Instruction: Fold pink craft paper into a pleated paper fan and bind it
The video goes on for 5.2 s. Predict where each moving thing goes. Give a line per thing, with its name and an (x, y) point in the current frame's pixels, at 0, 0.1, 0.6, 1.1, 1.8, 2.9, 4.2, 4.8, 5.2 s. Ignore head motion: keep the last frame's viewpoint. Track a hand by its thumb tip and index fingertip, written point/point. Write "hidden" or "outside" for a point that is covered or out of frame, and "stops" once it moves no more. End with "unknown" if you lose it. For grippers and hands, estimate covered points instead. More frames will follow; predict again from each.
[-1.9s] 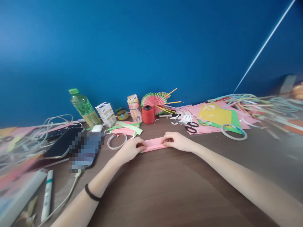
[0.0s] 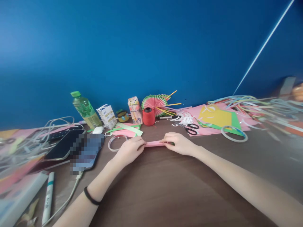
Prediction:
pink craft paper with green edges: (154, 144) (154, 144) (156, 151) (156, 150) (156, 151) (157, 151) (155, 147) stops
left hand: (144, 145)/(147, 147) (143, 142)/(146, 145) (143, 147)/(146, 148) (140, 147)/(145, 147) (140, 148)/(142, 149) (143, 153)/(150, 148) (146, 146)/(152, 143) (148, 149)/(145, 151) (145, 148)/(147, 150)
right hand: (165, 143)/(160, 145) (165, 139)/(160, 141) (165, 144)/(162, 145) (167, 142)/(163, 145) (173, 146)/(167, 146) (168, 157)/(162, 148) (161, 143)/(156, 143) (163, 146)/(162, 148) (163, 147)/(162, 147)

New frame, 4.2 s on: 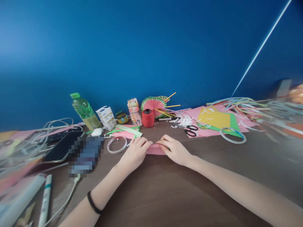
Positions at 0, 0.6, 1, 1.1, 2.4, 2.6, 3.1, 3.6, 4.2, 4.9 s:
left hand: (145, 148)/(152, 145) (147, 151)/(145, 153) stops
right hand: (160, 146)/(155, 145) (162, 148)/(161, 150) (163, 149)/(161, 149) (164, 149)/(163, 149) (166, 147)/(165, 148) (165, 147)/(165, 147) (168, 145)/(167, 146) (168, 147)/(167, 147) (169, 149)/(168, 148) (167, 145)/(166, 147)

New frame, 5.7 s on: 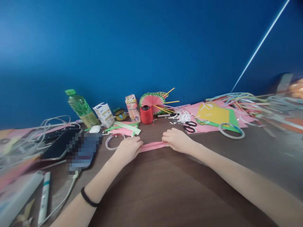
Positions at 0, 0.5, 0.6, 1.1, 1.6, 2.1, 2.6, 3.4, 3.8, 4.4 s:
pink craft paper with green edges: (153, 146) (154, 146) (154, 146) (154, 145) (155, 146) (153, 148) (153, 147) (152, 139) (152, 143) (153, 146)
left hand: (140, 146)/(139, 149) (136, 148)/(138, 152) (136, 150)/(139, 152) (140, 154)/(147, 145) (146, 151)/(147, 151) (144, 148)/(147, 151) (142, 148)/(148, 147) (146, 144)/(147, 140) (143, 145)/(143, 148) (147, 148)/(151, 148)
right hand: (166, 142)/(166, 143) (169, 143)/(167, 146) (169, 145)/(168, 148) (167, 150)/(161, 143) (164, 147)/(160, 145) (161, 145)/(156, 144) (159, 144)/(155, 144) (161, 137)/(159, 138) (161, 141)/(160, 142) (161, 144)/(156, 145)

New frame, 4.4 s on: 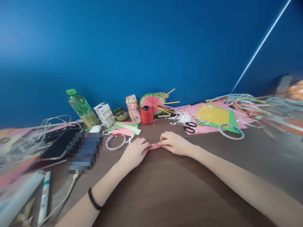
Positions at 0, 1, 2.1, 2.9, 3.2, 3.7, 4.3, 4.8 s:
left hand: (148, 148)/(151, 149) (145, 144)/(146, 146) (146, 148)/(151, 145) (146, 144)/(149, 146) (148, 145)/(150, 147) (148, 148)/(150, 151) (146, 145)/(146, 149) (141, 144)/(140, 149)
right hand: (162, 145)/(157, 146) (161, 141)/(161, 142) (165, 143)/(159, 144) (161, 141)/(159, 145) (160, 141)/(159, 145) (158, 145)/(159, 148) (162, 140)/(164, 145) (165, 135)/(167, 140)

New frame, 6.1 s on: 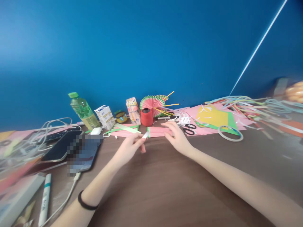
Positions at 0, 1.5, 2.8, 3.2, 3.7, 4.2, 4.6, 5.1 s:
thin white tape roll: (142, 139) (147, 142) (150, 148) (149, 144) stops
black-handled scissors: (187, 129) (187, 129) (187, 129) (187, 129) (186, 130) (186, 136) (186, 136) (185, 127)
left hand: (145, 138)/(145, 141) (151, 148)/(153, 137) (151, 151)/(151, 146) (148, 146)/(147, 146) stops
right hand: (166, 133)/(161, 125) (160, 146)/(152, 142) (158, 144)/(160, 145) (168, 131)/(166, 128) (191, 129)/(186, 125) (191, 127)/(184, 124) (190, 137)/(183, 132) (188, 128)/(178, 121)

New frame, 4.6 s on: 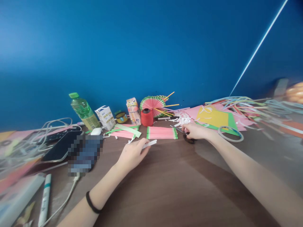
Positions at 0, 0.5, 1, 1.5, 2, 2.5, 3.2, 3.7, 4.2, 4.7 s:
black-handled scissors: (187, 137) (186, 128) (180, 141) (177, 143) (176, 144) (176, 144) (178, 144) (181, 145) (180, 145) (178, 144)
right hand: (191, 137)/(183, 132) (189, 129)/(179, 121) (184, 149)/(171, 143) (182, 151)/(169, 145) (182, 153)/(169, 147) (181, 153)/(169, 147) (182, 152)/(171, 149) (185, 153)/(175, 150) (185, 153)/(174, 150) (183, 151)/(170, 148)

